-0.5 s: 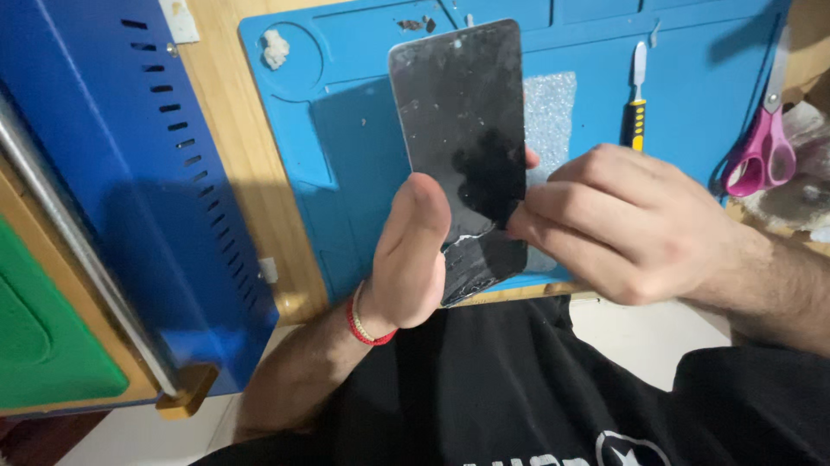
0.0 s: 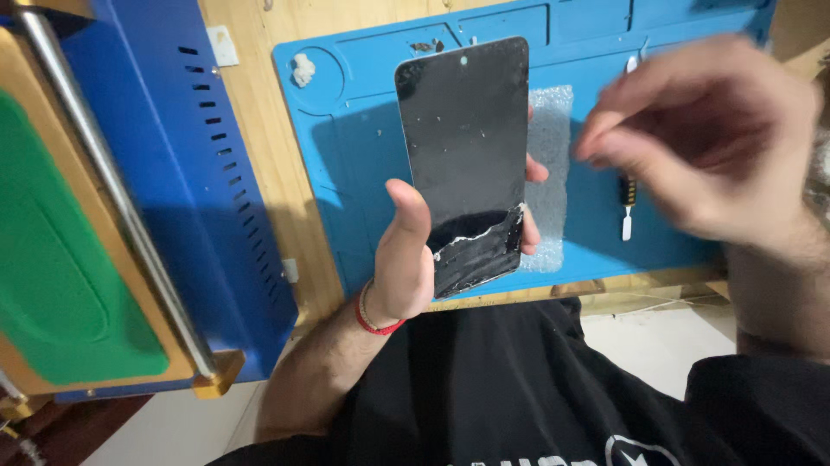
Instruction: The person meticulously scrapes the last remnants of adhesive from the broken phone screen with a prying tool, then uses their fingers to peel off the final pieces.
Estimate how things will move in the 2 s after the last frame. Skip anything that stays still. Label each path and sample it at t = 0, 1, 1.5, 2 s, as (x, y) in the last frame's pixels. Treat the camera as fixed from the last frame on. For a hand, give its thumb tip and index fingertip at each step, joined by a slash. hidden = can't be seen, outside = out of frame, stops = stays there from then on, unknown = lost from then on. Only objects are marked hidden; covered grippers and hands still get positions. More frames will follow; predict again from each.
broken black phone screen: (467, 166) (450, 153) (462, 157) (439, 144)
left hand: (392, 185)/(527, 156) (394, 211)/(478, 97) (517, 223)/(550, 147) (437, 166)/(461, 132)
right hand: (592, 143)/(623, 97) (530, 193)/(538, 183) (557, 155)/(547, 163) (565, 191)/(668, 122)

